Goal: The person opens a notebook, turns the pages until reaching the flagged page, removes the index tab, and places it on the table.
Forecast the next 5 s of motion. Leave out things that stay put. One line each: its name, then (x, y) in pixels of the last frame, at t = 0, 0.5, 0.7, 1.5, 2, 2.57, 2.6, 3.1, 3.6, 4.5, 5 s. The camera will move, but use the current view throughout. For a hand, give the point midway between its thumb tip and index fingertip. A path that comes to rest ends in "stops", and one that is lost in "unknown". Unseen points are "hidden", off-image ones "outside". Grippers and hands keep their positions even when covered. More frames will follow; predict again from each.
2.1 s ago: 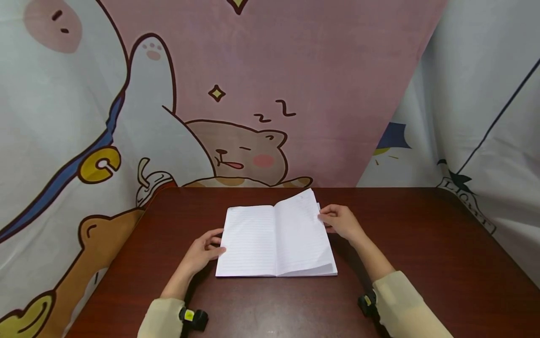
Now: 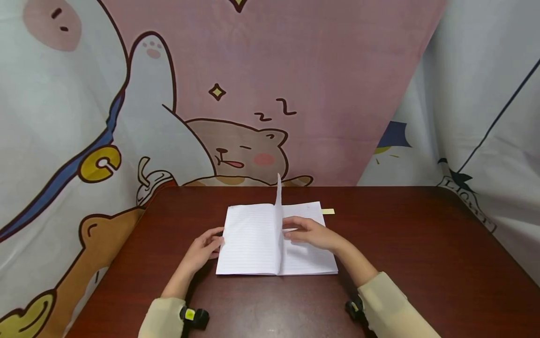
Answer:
right hand: (288, 230) (283, 239) (281, 242) (287, 228) (320, 204) (327, 216) (326, 216) (326, 216) (322, 205) (287, 225) (281, 234)

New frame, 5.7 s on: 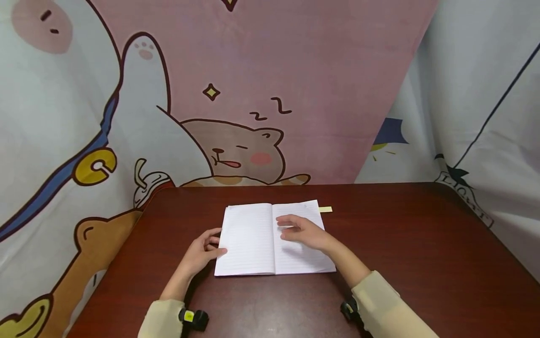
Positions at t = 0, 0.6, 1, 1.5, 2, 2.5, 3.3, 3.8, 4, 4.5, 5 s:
right hand: (284, 229) (316, 211) (323, 215) (324, 215) (321, 209) (314, 201) (299, 206) (302, 205) (302, 206) (286, 216) (277, 229)

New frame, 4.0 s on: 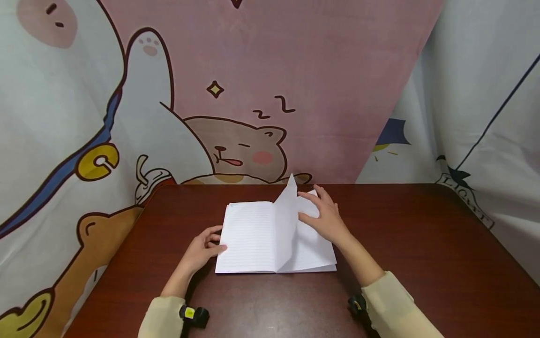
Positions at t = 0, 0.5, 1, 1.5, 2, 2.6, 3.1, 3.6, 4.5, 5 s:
right hand: (304, 205) (288, 215) (278, 227) (273, 244) (294, 218) (320, 209) (323, 209) (318, 208) (280, 233) (273, 242)

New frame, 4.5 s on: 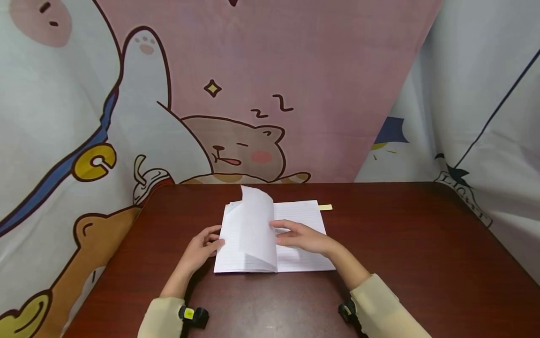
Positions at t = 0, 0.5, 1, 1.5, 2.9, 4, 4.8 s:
right hand: (278, 232) (272, 242) (294, 218) (321, 209) (319, 196) (274, 225) (299, 210)

